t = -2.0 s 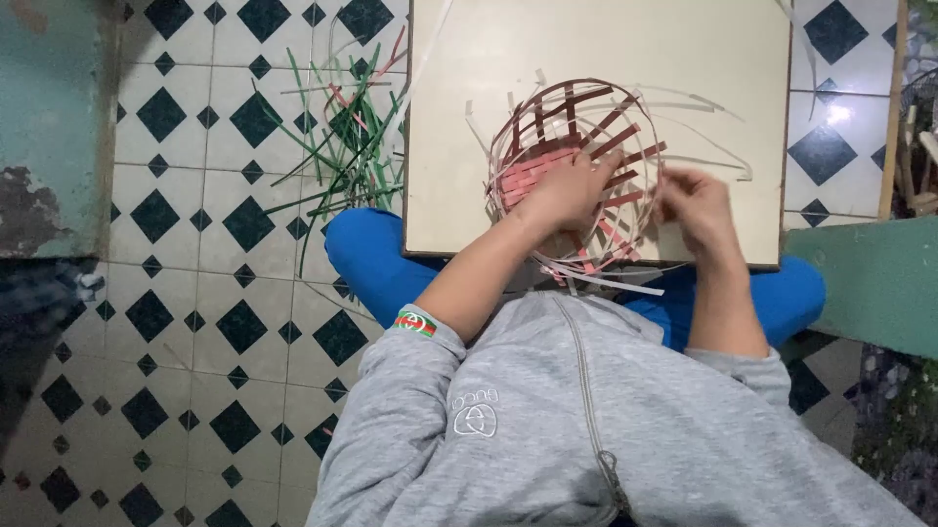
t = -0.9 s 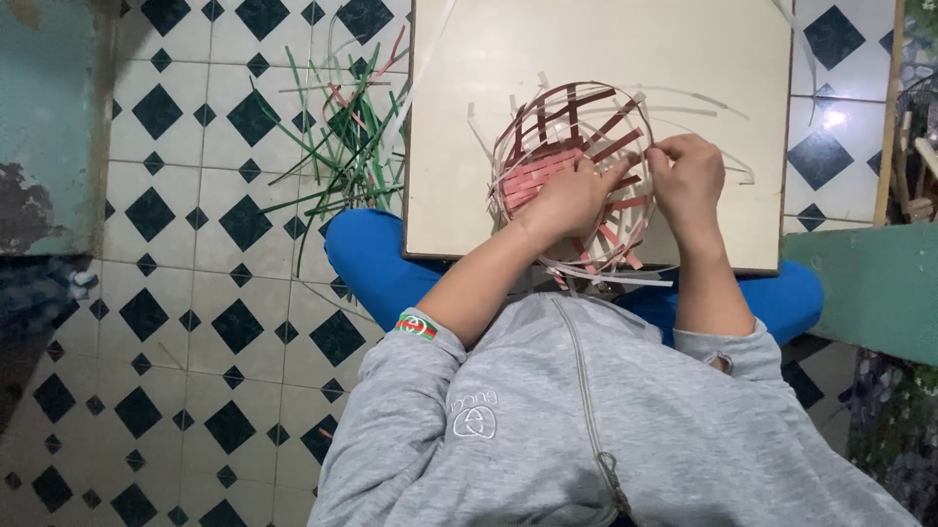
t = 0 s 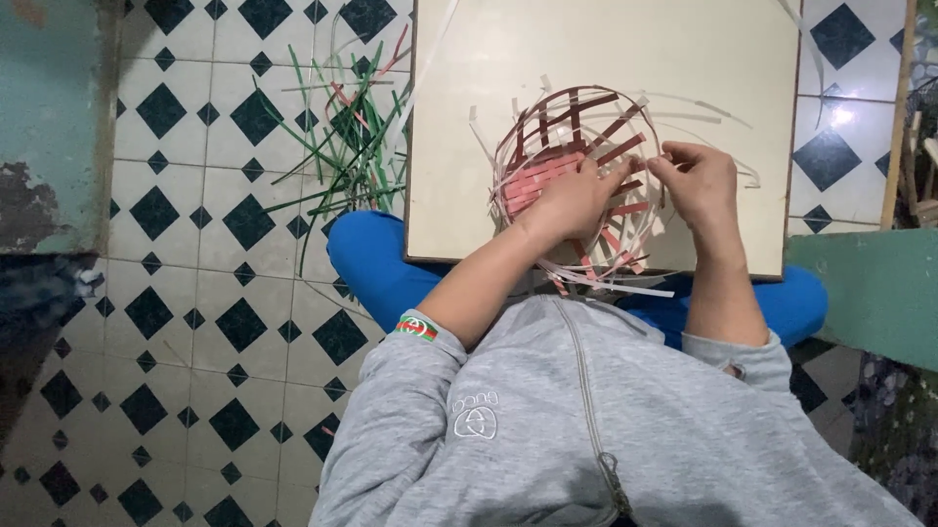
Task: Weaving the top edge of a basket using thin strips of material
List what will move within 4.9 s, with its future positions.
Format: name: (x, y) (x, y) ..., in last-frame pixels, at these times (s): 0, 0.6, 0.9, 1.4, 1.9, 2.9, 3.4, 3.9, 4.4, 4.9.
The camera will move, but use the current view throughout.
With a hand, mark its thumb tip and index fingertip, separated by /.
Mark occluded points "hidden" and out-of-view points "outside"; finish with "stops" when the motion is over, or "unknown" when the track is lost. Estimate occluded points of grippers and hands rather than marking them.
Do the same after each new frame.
left hand: (600, 220)/(625, 162) (599, 220)/(625, 165) (598, 217)/(631, 164) (594, 212)/(627, 170) (590, 212)/(625, 171) (601, 221)/(623, 171) (602, 226)/(621, 176) (605, 223)/(625, 171) (584, 202)/(627, 171) (597, 209)/(627, 168)
right hand: (651, 164)/(664, 147) (652, 159)/(659, 157) (658, 162)/(658, 161) (663, 154)/(663, 159) (657, 150)/(682, 125) (640, 120)/(645, 117) (638, 124)/(651, 99) (637, 125)/(641, 125) (681, 88)/(677, 77) (641, 102)/(640, 112)

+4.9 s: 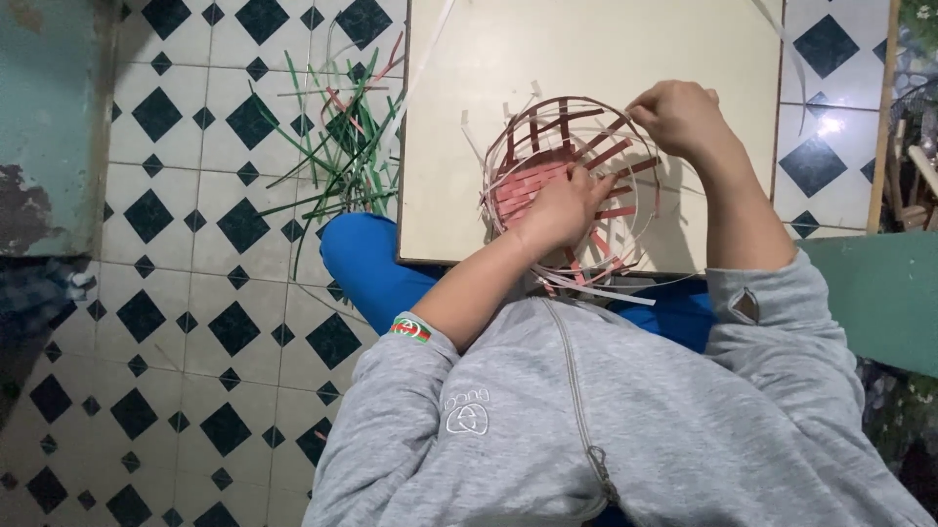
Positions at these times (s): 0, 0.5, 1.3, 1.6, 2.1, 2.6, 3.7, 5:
left hand: (587, 211)/(616, 171) (589, 215)/(616, 171) (587, 215)/(599, 169) (589, 220)/(609, 160) (593, 228)/(607, 165) (591, 227)/(599, 160) (583, 211)/(603, 161) (585, 213)/(600, 171)
right hand: (629, 107)/(628, 117) (654, 116)/(638, 111) (648, 166)/(647, 152) (638, 160)/(640, 155) (640, 164)/(640, 169) (641, 164)/(640, 171) (652, 152)/(647, 145) (633, 174)/(652, 165)

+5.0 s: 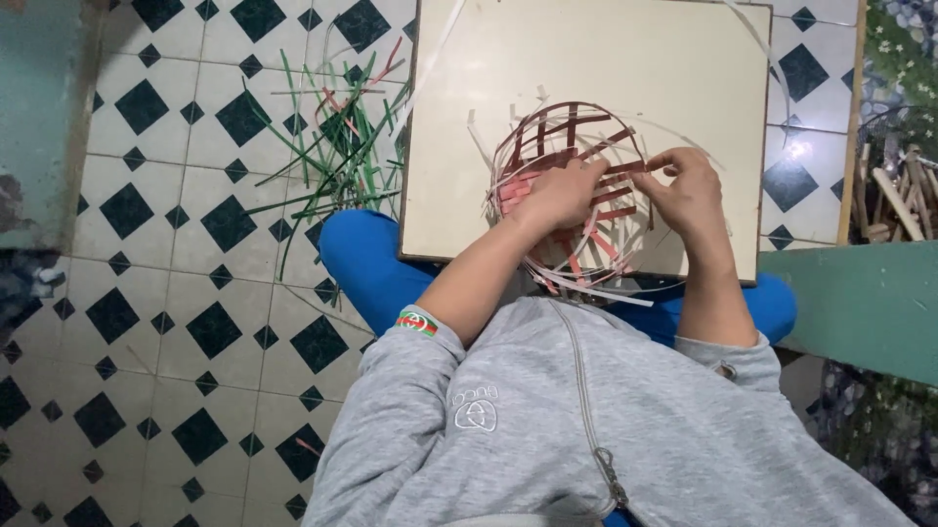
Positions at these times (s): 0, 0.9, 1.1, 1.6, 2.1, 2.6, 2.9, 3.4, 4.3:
left hand: (586, 212)/(601, 171) (585, 207)/(607, 164) (576, 213)/(609, 164) (516, 177)/(491, 127) (498, 195)/(470, 144) (459, 187)/(450, 170) (521, 158)/(499, 109) (530, 241)/(487, 172) (565, 222)/(572, 223)
right hand: (635, 174)/(653, 166) (646, 150)/(662, 145) (722, 148)/(714, 140) (631, 268)/(625, 249) (651, 169)/(654, 141) (767, 223)/(771, 207) (629, 266)/(651, 230) (650, 199)/(667, 170) (646, 134)/(631, 130)

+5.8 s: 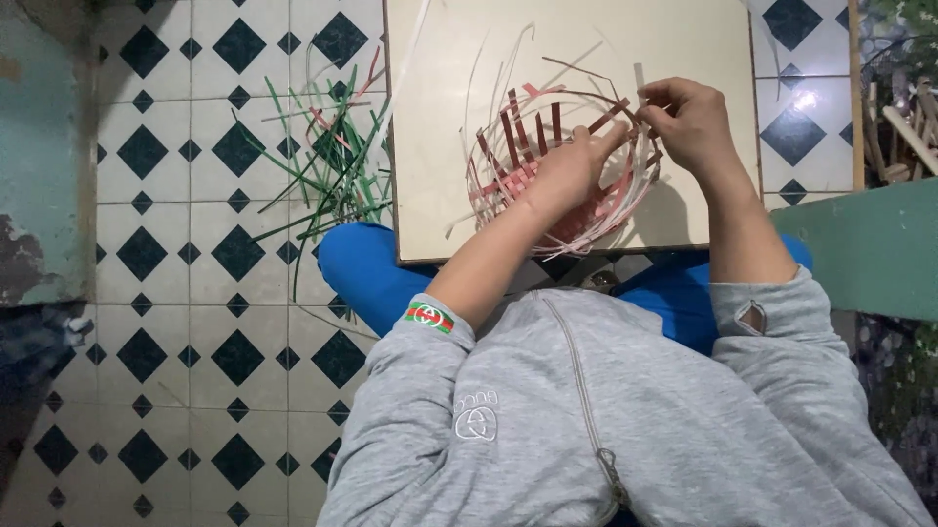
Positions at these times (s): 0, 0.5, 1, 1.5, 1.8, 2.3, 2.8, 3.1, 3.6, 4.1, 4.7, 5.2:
pink woven strip basket: (560, 173) (553, 175) (553, 175) (558, 174) (555, 177) (552, 178) (553, 177) (552, 174) (546, 178) (545, 179) (550, 174) (549, 190)
left hand: (577, 180)/(624, 127) (576, 182)/(598, 147) (572, 176)/(603, 145) (578, 159)/(643, 141) (572, 168)/(623, 139) (585, 177)/(606, 156) (572, 181)/(612, 144) (578, 181)/(588, 163) (598, 192)/(592, 152) (577, 191)/(579, 141) (608, 174)/(587, 131) (603, 160)/(571, 142)
right hand: (643, 108)/(638, 94) (629, 115)/(622, 103) (628, 119)/(620, 117) (643, 119)/(635, 117) (652, 115)/(647, 113) (624, 127)/(621, 141) (629, 134)/(625, 142) (626, 138)/(619, 138) (621, 147)/(609, 143) (620, 157)/(607, 149) (623, 148)/(612, 142) (620, 162)/(611, 153)

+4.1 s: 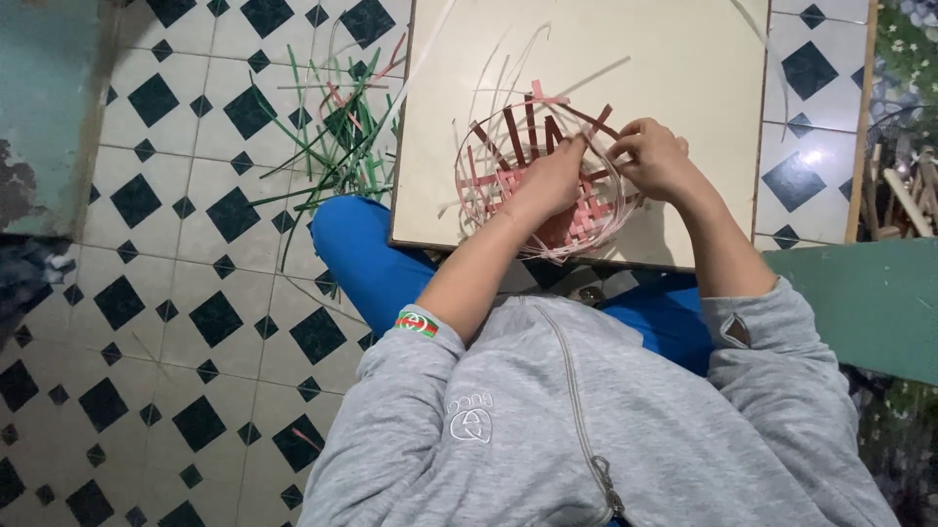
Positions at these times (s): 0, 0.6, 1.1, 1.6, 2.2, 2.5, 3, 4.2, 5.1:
pink woven strip basket: (545, 179) (550, 174) (547, 189) (540, 195) stops
left hand: (574, 195)/(584, 146) (606, 181)/(593, 138) (603, 167)/(575, 146) (598, 173)/(572, 151) (594, 170)/(570, 155) (600, 168)/(581, 151) (596, 162)/(581, 150) (589, 154)/(588, 160) (588, 152)/(585, 152)
right hand: (621, 169)/(610, 159) (625, 161)/(615, 154) (620, 173)/(613, 163) (615, 173)/(608, 168) (617, 172)/(615, 171) (611, 171)/(610, 172) (615, 165)/(615, 177) (605, 154)/(611, 159) (612, 140)/(619, 129)

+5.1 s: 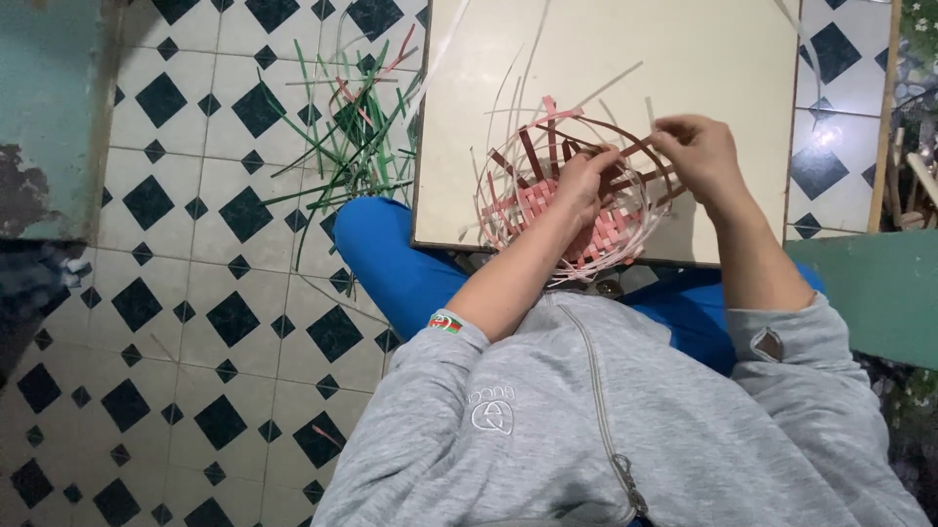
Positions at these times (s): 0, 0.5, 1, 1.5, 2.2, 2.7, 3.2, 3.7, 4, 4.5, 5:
pink woven strip basket: (573, 198) (575, 196) (571, 185) (574, 192) (589, 137) (581, 130) (574, 150) (569, 146) (568, 148) (559, 138) (560, 138)
left hand: (621, 149)/(616, 150) (625, 157)/(616, 146) (659, 162)/(608, 140) (467, 217)/(451, 195) (535, 90)/(530, 42) (582, 168)/(591, 168) (601, 215)/(594, 181) (595, 214)/(588, 186) (604, 186)/(587, 166) (630, 239)/(610, 186) (632, 238)/(610, 182)
right hand: (648, 138)/(654, 126) (649, 140)/(648, 130) (644, 135)/(645, 141) (695, 111)/(708, 85) (627, 231)/(634, 200) (699, 138)/(702, 126) (674, 139)/(668, 121) (657, 144)/(642, 130) (649, 149)/(640, 140) (640, 129)/(632, 122) (647, 141)/(634, 131)

